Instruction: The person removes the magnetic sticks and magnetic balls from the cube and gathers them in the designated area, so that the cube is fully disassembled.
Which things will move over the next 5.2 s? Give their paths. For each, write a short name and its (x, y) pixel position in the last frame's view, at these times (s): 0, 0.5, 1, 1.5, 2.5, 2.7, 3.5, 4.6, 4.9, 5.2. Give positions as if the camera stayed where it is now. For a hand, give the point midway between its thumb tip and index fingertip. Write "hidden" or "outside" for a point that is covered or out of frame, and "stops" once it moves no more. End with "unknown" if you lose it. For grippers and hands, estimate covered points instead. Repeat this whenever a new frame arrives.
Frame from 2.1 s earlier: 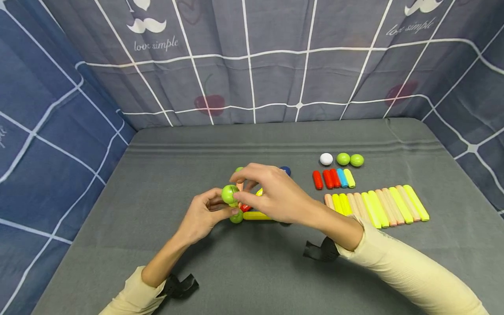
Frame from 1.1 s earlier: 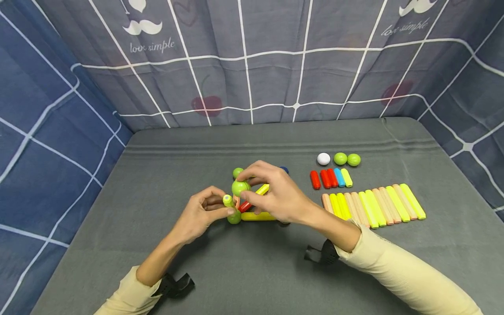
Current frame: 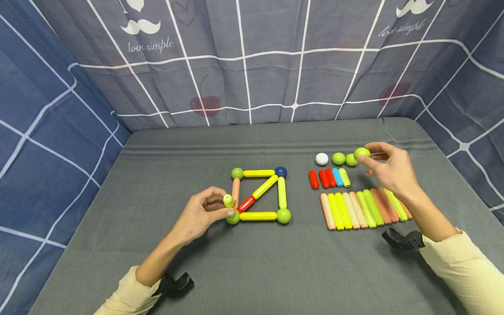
long lime magnetic stick: (229, 203) (230, 203) (230, 204) (230, 204) (230, 204) (230, 204) (250, 207) (302, 199) (325, 198) (366, 189)
left hand: (230, 209) (232, 209) (236, 211) (236, 209) (234, 221) (237, 216) (235, 207) stops
right hand: (362, 153) (367, 154) (366, 156) (366, 157) (286, 176) (251, 195) (252, 209) (306, 187) (327, 186) (367, 174)

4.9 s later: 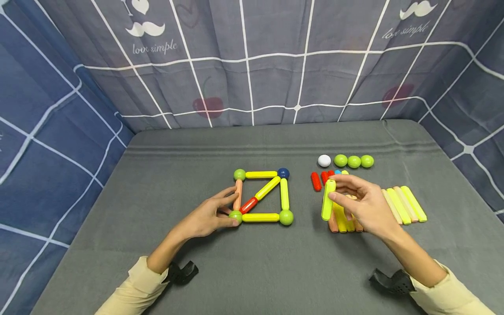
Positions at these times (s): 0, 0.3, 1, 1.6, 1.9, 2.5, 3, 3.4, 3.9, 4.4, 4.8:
long lime magnetic stick: (328, 200) (369, 192) (423, 201) stops
green magnetic ball: (286, 217) (286, 217) (286, 217) (286, 217) (286, 217) (285, 217) (286, 216) (288, 217) (295, 221) (347, 177) (385, 153)
right hand: (330, 188) (370, 176) (421, 187) (420, 187) (403, 185) (288, 219) (278, 223) (282, 222) (288, 222) (345, 176) (383, 150)

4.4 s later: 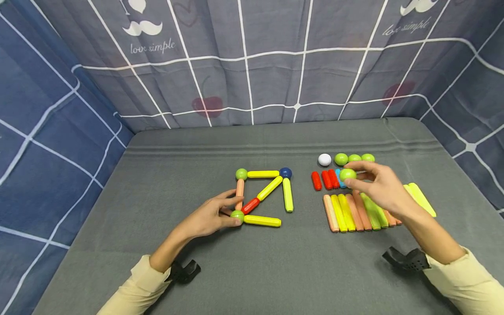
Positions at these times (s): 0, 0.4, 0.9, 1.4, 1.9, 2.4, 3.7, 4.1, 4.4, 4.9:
green magnetic ball: (347, 176) (385, 152) (382, 158) stops
long lime magnetic stick: (288, 195) (288, 195) (288, 195) (288, 195) (288, 195) (288, 195) (290, 199) (304, 200) (344, 196) (430, 184)
right hand: (346, 175) (384, 149) (382, 155) (387, 145) (308, 184) (281, 196) (287, 194) (302, 195) (339, 187) (432, 170)

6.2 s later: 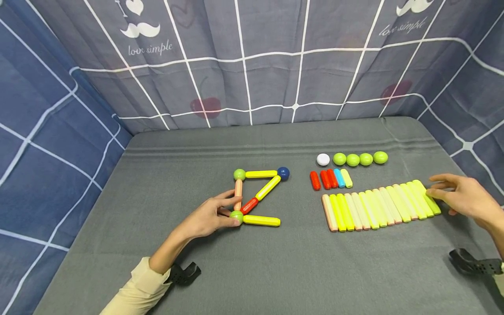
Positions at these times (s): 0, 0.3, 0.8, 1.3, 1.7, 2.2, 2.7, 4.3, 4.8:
long yellow magnetic stick: (261, 220) (261, 220) (261, 220) (260, 221) (259, 222) (257, 226) (257, 228) (440, 186) hidden
right hand: (434, 185) (412, 181) (297, 213) (262, 225) (262, 229) (261, 231) (262, 235) (442, 175) unknown

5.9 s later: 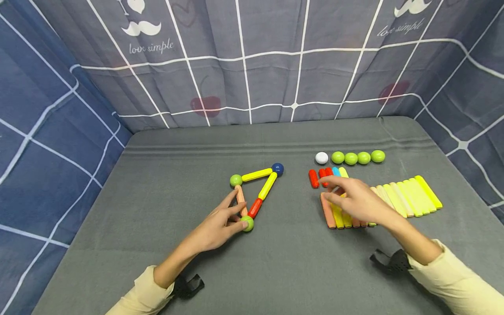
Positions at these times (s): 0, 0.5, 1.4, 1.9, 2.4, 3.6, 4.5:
green magnetic ball: (247, 224) (255, 227) (288, 226) (291, 227) (291, 225) (318, 182) (308, 158)
short red magnetic stick: (255, 208) (261, 212) (278, 212) stops
magnetic stick-and-ball frame: (256, 187) (258, 188) (259, 197) (257, 200) stops
right hand: (322, 191) (261, 198) (267, 200) (277, 214) (283, 230) (313, 183) (306, 156)

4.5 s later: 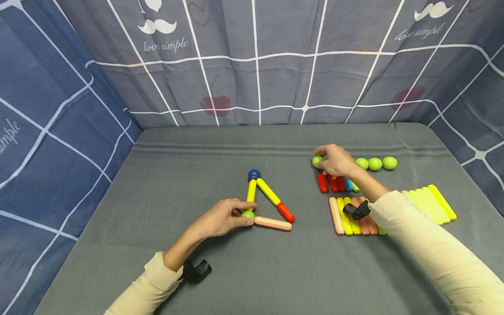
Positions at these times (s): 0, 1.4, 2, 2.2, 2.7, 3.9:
short red magnetic stick: (286, 213) (282, 208) (320, 184) (345, 179) (363, 180) (361, 182)
right hand: (315, 160) (279, 212) (315, 185) (339, 176) (359, 174) (295, 219)

